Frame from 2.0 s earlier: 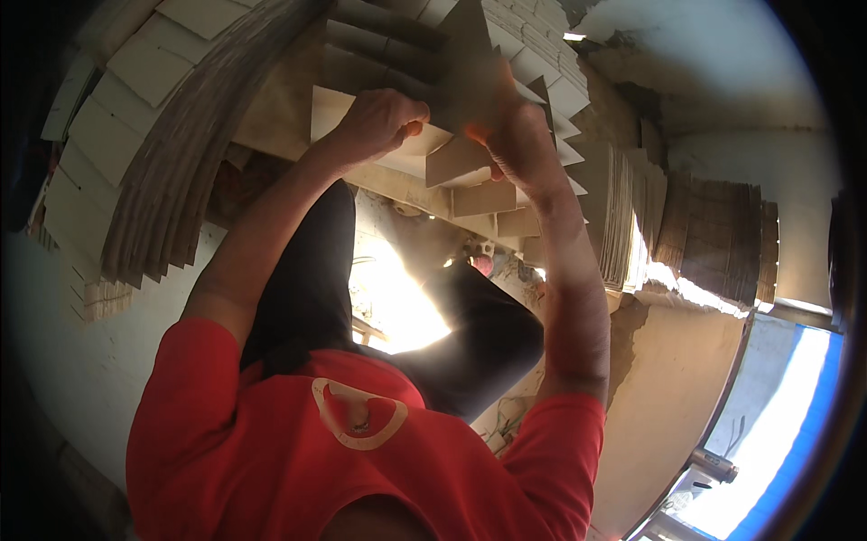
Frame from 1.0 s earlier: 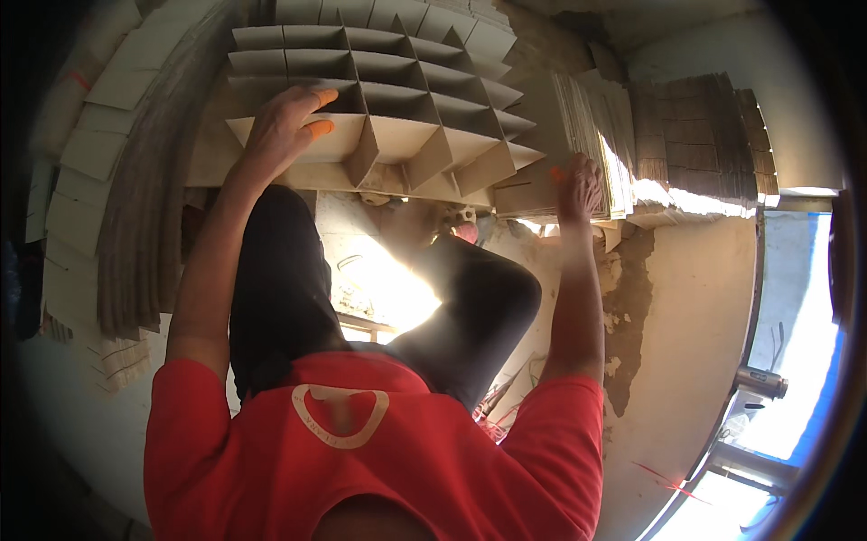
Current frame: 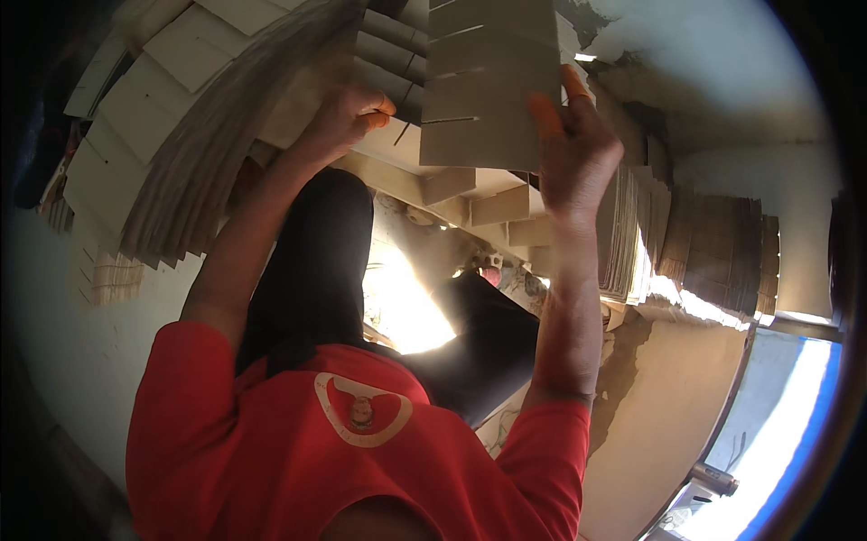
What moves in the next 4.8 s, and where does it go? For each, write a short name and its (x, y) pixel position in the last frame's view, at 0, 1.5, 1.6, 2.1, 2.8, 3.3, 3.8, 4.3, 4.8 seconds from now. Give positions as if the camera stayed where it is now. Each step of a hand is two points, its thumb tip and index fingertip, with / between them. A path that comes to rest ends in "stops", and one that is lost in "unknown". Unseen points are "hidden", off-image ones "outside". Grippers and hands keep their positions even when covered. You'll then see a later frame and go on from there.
cardboard divider grid: (420, 115) (463, 114) (464, 115) (456, 116) (475, 118) (146, 74) (197, 75) (256, 28) (256, 28)
short slotted cardboard strip: (488, 74) (419, 74) (421, 75) (404, 96) hidden hidden hidden hidden hidden
short slotted cardboard strip: hidden hidden hidden hidden hidden (581, 220) (581, 220) (581, 220) (603, 203)
left hand: (383, 120)/(389, 113) (389, 111)/(398, 105) (389, 111)/(399, 105) (382, 117)/(401, 90) (428, 104)/(435, 93) (299, 4)/outside (290, 43)/outside (285, 9)/outside (440, 68)/(451, 37)
right hand: (538, 105)/(563, 73) (435, 96)/(435, 79) (438, 92)/(437, 69) (445, 118)/(474, 84) (500, 172)/(504, 144) (595, 260)/(609, 247) (594, 242)/(613, 230) (593, 236)/(615, 231) (632, 229)/(630, 230)

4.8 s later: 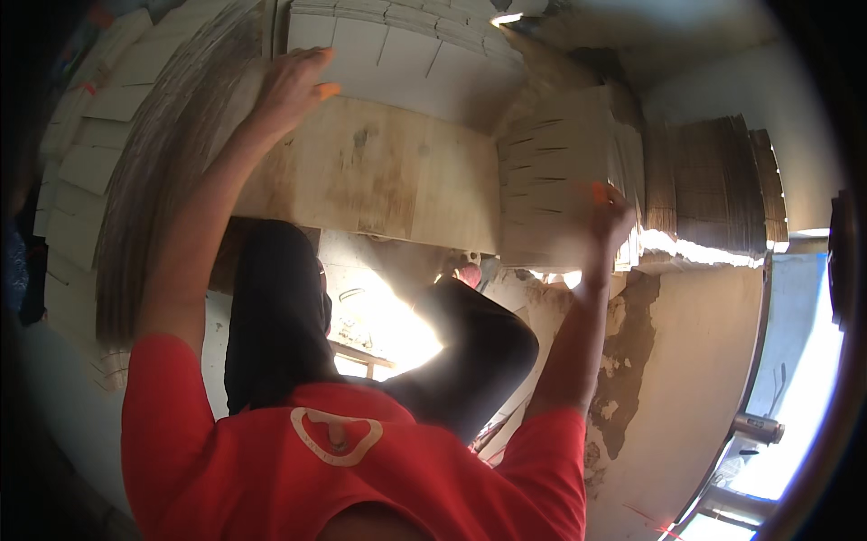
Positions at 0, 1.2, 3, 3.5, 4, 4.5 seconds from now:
short slotted cardboard strip: (558, 173) (557, 89) (532, 91) (523, 98) (516, 101) (521, 90)
long slotted cardboard strip: hidden (366, 97) (418, 177) (415, 182) (408, 187) (416, 187)
long slotted cardboard strip: hidden hidden (376, 79) (376, 91) (388, 122) (421, 138)
left hand: (333, 87)/(334, 52) (442, 103)/(449, 106) (449, 85)/(459, 85) (450, 108)/(463, 107) (467, 135)/(470, 126) (450, 63)/(458, 35)
right hand: (604, 192)/(602, 193) (575, 138)/(577, 137) (534, 144)/(552, 122) (528, 145)/(551, 121) (512, 155)/(525, 134) (517, 156)/(531, 133)

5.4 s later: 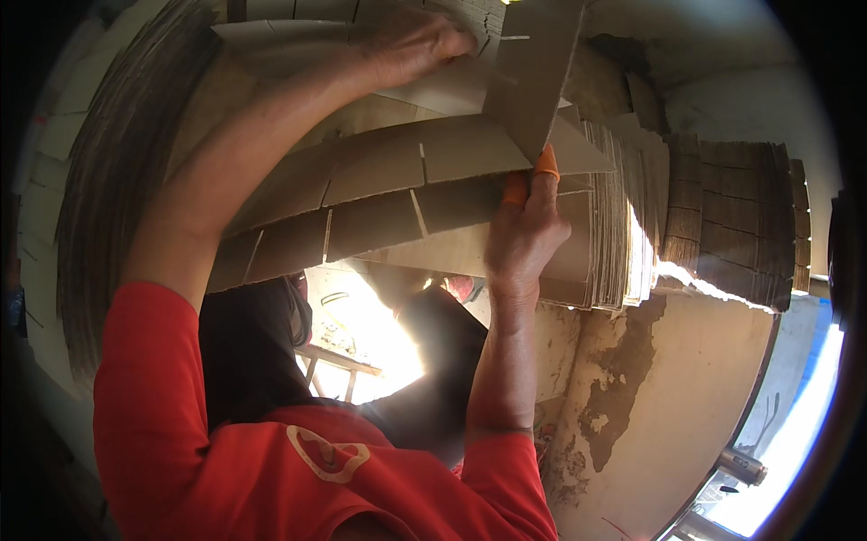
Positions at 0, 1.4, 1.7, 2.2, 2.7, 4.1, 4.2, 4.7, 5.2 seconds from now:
short slotted cardboard strip: (528, 95) (521, 105) (520, 109) (530, 101) (536, 89) (506, 119) (505, 119) (490, 130) (487, 134)
long slotted cardboard strip: (386, 219) (378, 228) (379, 224) (376, 225) (397, 232) (383, 235) (381, 236) (376, 239) (370, 241)
long slotted cardboard strip: (386, 162) (383, 178) (383, 181) (380, 179) (408, 177) (383, 189) (380, 193) (376, 202) (372, 205)
long slotted cardboard strip: (339, 47) (339, 63) (357, 84) (391, 130) (420, 123) (390, 153) (387, 156) (382, 166) (376, 166)
long slotted cardboard strip: hidden hidden hidden (369, 52) (393, 60) (339, 60) (336, 67) (329, 76) (369, 102)
left hand: (441, 50)/(446, 52) (437, 63)/(439, 65) (453, 92)/(459, 92) (450, 25)/(450, 9) (424, 31)/(441, 17) (429, 57)/(437, 56) (425, 58)/(433, 56) (410, 75)/(414, 70) (418, 73)/(423, 67)
right hand: (520, 179)/(543, 142) (513, 178)/(538, 142) (510, 183)/(531, 148) (518, 186)/(545, 155) (522, 190)/(546, 154) (508, 195)/(525, 166) (510, 195)/(527, 169) (506, 209)/(526, 164) (501, 208)/(520, 161)

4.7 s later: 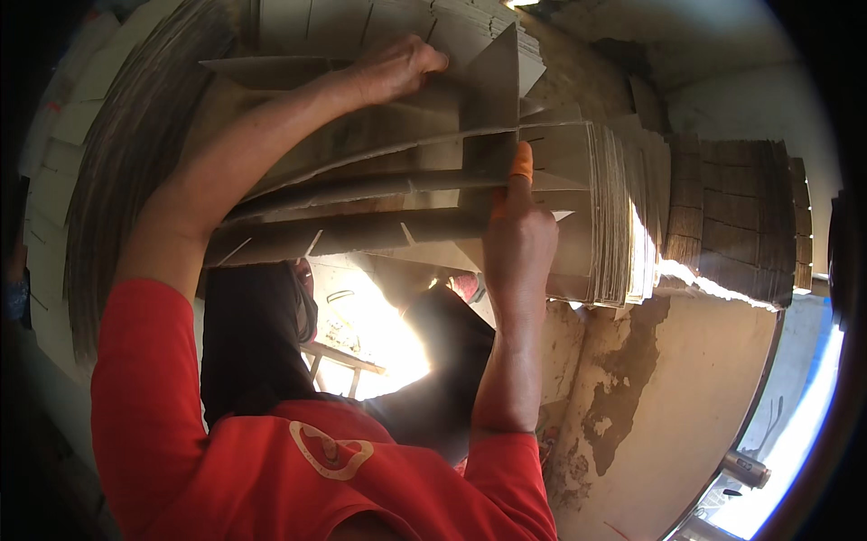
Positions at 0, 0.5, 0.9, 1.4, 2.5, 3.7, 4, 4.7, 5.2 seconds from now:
short slotted cardboard strip: (490, 122) (487, 125) (486, 130) (470, 142) (466, 268) stops
long slotted cardboard strip: (382, 230) (375, 232) (378, 233) (371, 238) (369, 222) (357, 205) (360, 204) (344, 198) (344, 198)
long slotted cardboard strip: (382, 185) (378, 188) (382, 198) (376, 199) (276, 179) stops
long slotted cardboard strip: (389, 145) (383, 145) (386, 163) (376, 162) (301, 159) (301, 159) (301, 159) (318, 118) (329, 108)
long slotted cardboard strip: (339, 74) (376, 100) (385, 112) (374, 122) (328, 84) stops
short slotted cardboard strip: hidden hidden hidden hidden (568, 199) (478, 153) (473, 146) (450, 145) (438, 139)
left hand: (415, 75)/(420, 70) (423, 74)/(428, 67) (420, 85)/(418, 80) (423, 84)/(427, 78) (314, 98)/(327, 60) (329, 200)/(326, 185) (340, 194)/(331, 180) (319, 94)/(315, 93) (328, 99)/(329, 89)
right hand: (507, 201)/(526, 158) (503, 200)/(520, 154) (501, 199)/(519, 151) (492, 205)/(508, 151) (570, 243)/(596, 233) (530, 255)/(577, 188) (522, 243)/(572, 176) (508, 241)/(544, 171) (502, 238)/(538, 164)

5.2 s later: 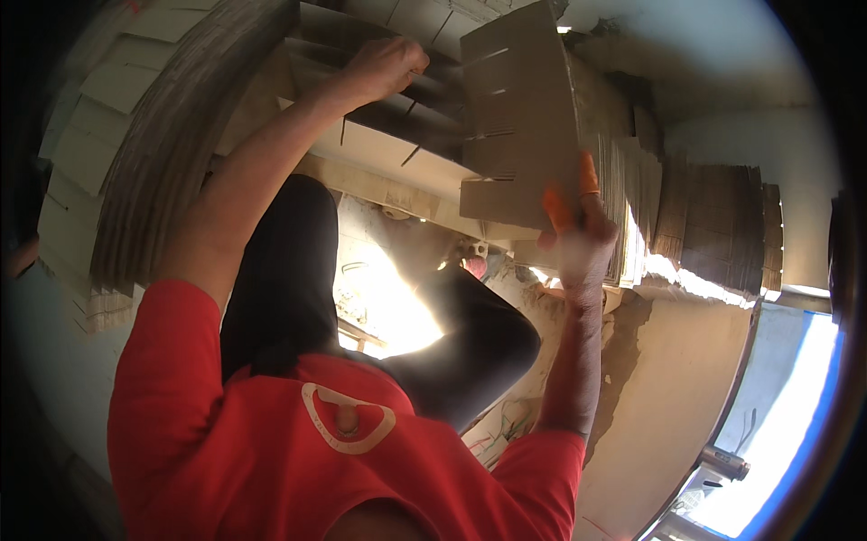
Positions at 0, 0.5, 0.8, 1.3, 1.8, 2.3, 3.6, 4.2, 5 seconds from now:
long slotted cardboard strip: (409, 162) (409, 162) (409, 162) (436, 169) (439, 165) (439, 165) (408, 154) (401, 150) (401, 147)
long slotted cardboard strip: (433, 62) (428, 62) (425, 63) (418, 48) stops
short slotted cardboard strip: (518, 122) (497, 120) (484, 120) (473, 121) (459, 198) stops
short slotted cardboard strip: hidden hidden hidden hidden (574, 196) (587, 188) (494, 82) (458, 81) (410, 101)
left hand: (410, 77)/(412, 70) (415, 47)/(414, 40) (414, 49)/(416, 42) (436, 159)/(433, 152) (392, 140)/(406, 110) (376, 130)/(384, 105) (374, 130)/(382, 127) (383, 131)/(388, 125) (385, 128)/(389, 121)
right hand: (551, 198)/(580, 152) (527, 187)/(540, 136) (515, 175)/(517, 125) (482, 179)/(490, 131) (581, 226)/(610, 221) (602, 220)/(607, 230) (534, 115)/(566, 71) (499, 115)/(522, 70) (421, 156)/(426, 98)

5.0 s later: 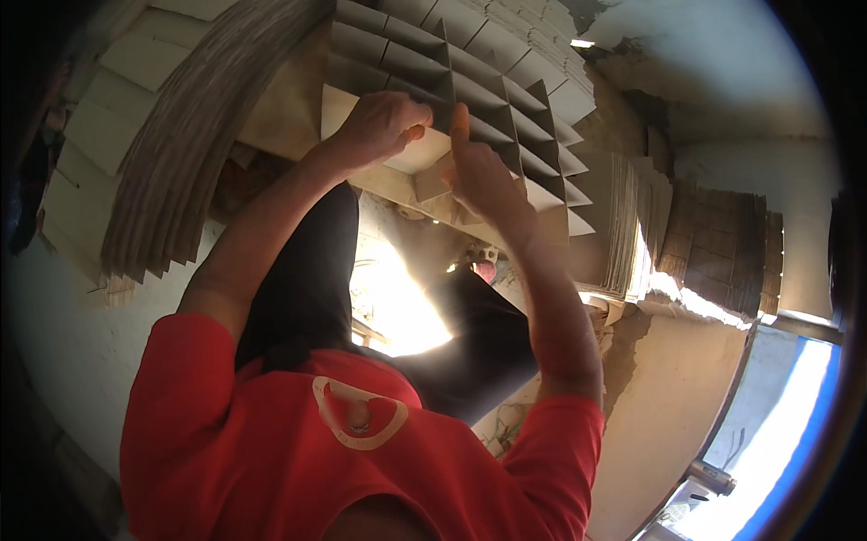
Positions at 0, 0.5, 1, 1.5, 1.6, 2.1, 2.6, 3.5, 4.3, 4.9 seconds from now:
long slotted cardboard strip: (431, 151) (469, 171) (469, 171) (420, 147) (411, 146) (430, 161) (428, 163) (431, 152) (482, 170) (482, 171)
long slotted cardboard strip: (438, 111) (438, 111) (438, 111) (438, 111) (438, 111) (438, 111) hidden hidden (480, 133) (484, 134)
long slotted cardboard strip: (438, 77) (438, 77) (438, 77) (438, 77) (438, 77) (438, 77) hidden hidden (478, 99) (483, 102)
long slotted cardboard strip: (436, 46) (436, 46) (436, 46) (436, 46) (436, 46) (436, 46) hidden hidden (483, 70) (481, 69)
short slotted cardboard strip: (447, 108) (437, 180) (437, 180) (437, 180) (437, 180) (437, 180) (437, 180) (437, 180) (459, 100) (456, 98)
short slotted cardboard strip: hidden (590, 213) (602, 206) (554, 103) (501, 84) (460, 55) (436, 59) (402, 65) (402, 91) (389, 95)
left hand: (418, 131)/(421, 124) (384, 125)/(402, 91) (377, 118)/(381, 86) (361, 112)/(368, 95) (365, 111)/(372, 99) (370, 109)/(376, 101) (372, 110)/(377, 102) (375, 106)/(380, 96) (387, 116)/(423, 88) (384, 110)/(406, 101)
right hand: (450, 162)/(460, 105) (597, 246)/(623, 243) (618, 246)/(624, 256) (601, 146)/(638, 123) (556, 121)/(593, 85) (504, 76)/(526, 41) (474, 69)/(498, 34) (418, 94)/(426, 51) (422, 150)/(416, 127) (432, 133)/(428, 133)

